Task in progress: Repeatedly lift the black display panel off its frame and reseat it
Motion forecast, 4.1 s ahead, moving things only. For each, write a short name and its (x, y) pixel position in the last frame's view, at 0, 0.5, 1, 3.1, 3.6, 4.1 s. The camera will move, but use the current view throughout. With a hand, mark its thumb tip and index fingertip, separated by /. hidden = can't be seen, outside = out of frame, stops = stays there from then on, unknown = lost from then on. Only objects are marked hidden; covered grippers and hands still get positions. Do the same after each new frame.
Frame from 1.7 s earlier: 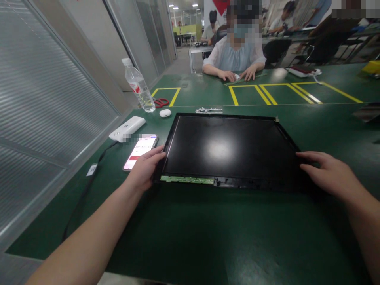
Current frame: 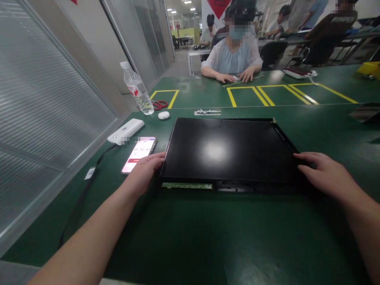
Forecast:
black display panel: (226, 150) (226, 149) (223, 145) hidden hidden (352, 136)
left hand: (169, 160)/(172, 155) (173, 160)/(174, 152) (166, 162)/(175, 143) (179, 168)/(175, 151) (181, 169)/(178, 154) (181, 169)/(177, 154)

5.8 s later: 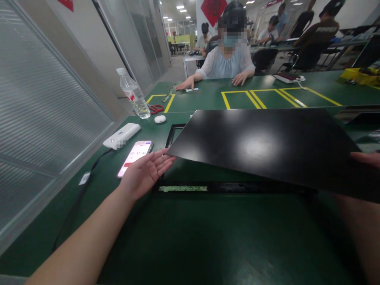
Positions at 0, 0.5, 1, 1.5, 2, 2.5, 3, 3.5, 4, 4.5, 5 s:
black display panel: (267, 146) (239, 149) (210, 140) (203, 138) (213, 144) (218, 146) (219, 147) (221, 148) stops
left hand: (157, 152)/(168, 149) (146, 156)/(158, 139) (123, 153)/(136, 128) (125, 155)/(139, 131) (144, 157)/(152, 137) (155, 161)/(163, 143) (158, 162)/(164, 145) (162, 163)/(167, 146) (166, 163)/(167, 149) (168, 163)/(167, 150) (170, 164)/(169, 150)
right hand: (349, 153)/(350, 154) (319, 150)/(326, 151) (316, 150)/(299, 141) (316, 149)/(294, 143) (318, 149)/(298, 144) (316, 149)/(299, 145) (313, 150)/(297, 146) (311, 149)/(296, 146) (305, 149)/(295, 148) (299, 153)/(291, 149) (292, 155)/(287, 154)

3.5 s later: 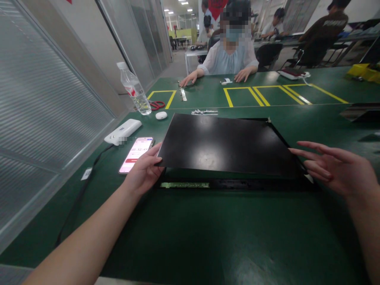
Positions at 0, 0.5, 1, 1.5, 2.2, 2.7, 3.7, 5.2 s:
left hand: (164, 159)/(168, 143) (168, 160)/(169, 146) (170, 160)/(168, 146) (171, 161)/(170, 147) (172, 161)/(172, 145) (173, 162)/(171, 150) (174, 165)/(173, 155) (175, 175)/(172, 157)
right hand: (315, 147)/(300, 145) (309, 147)/(298, 147) (302, 151)/(294, 147) (295, 153)/(290, 152) (294, 154)/(290, 153) (293, 154)/(290, 155) (296, 155)/(292, 154) (295, 155)/(294, 153)

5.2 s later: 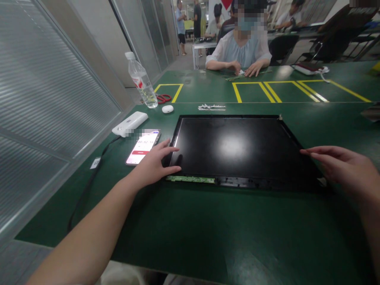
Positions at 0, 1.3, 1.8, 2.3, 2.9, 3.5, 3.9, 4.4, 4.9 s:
left hand: (181, 169)/(178, 151) (179, 171)/(184, 163) (181, 171)/(182, 156) (175, 157)/(172, 147) (170, 154)/(176, 152) (171, 150)/(173, 140) (177, 153)/(175, 140) (182, 153)/(178, 143) (176, 151)/(178, 142)
right hand: (309, 155)/(306, 153) (298, 161)/(297, 157) (300, 161)/(298, 157) (308, 157)/(306, 155) (302, 160)/(300, 158) stops

